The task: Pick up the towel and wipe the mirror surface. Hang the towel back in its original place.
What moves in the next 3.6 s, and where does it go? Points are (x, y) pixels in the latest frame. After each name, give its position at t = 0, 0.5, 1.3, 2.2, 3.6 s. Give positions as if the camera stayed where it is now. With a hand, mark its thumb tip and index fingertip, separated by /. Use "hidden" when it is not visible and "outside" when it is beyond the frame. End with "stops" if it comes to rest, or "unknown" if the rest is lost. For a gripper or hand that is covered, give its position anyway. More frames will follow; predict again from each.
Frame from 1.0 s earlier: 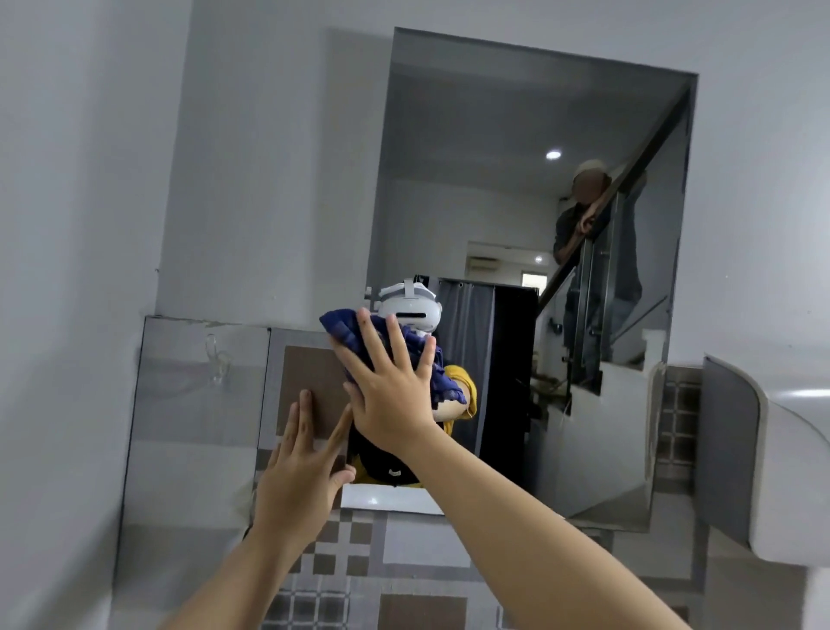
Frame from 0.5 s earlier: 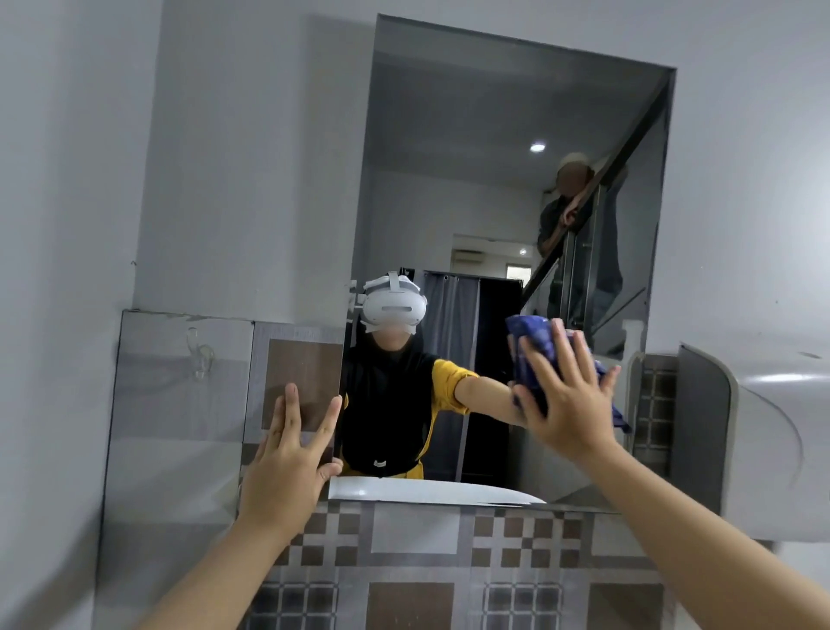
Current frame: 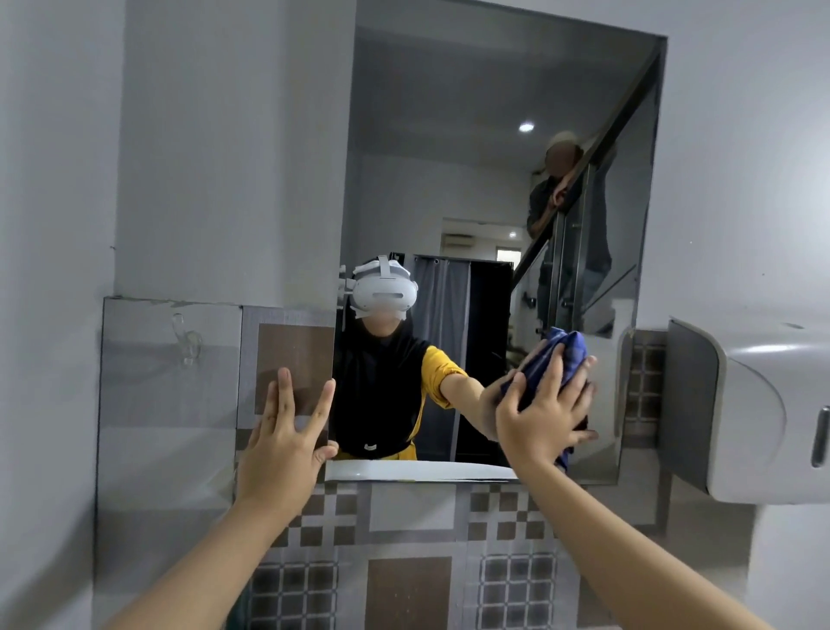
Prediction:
blue plaid towel: (554, 379) (367, 401) (574, 437) (267, 470) (171, 387)
left hand: (334, 452)/(327, 383) (323, 481)/(318, 423) (327, 472)/(320, 422) (248, 443)/(262, 422) (125, 340)/(159, 324)
right hand: (515, 378)/(551, 349) (340, 429)/(324, 393) (542, 443)/(584, 418) (251, 487)/(278, 425) (185, 327)/(207, 320)

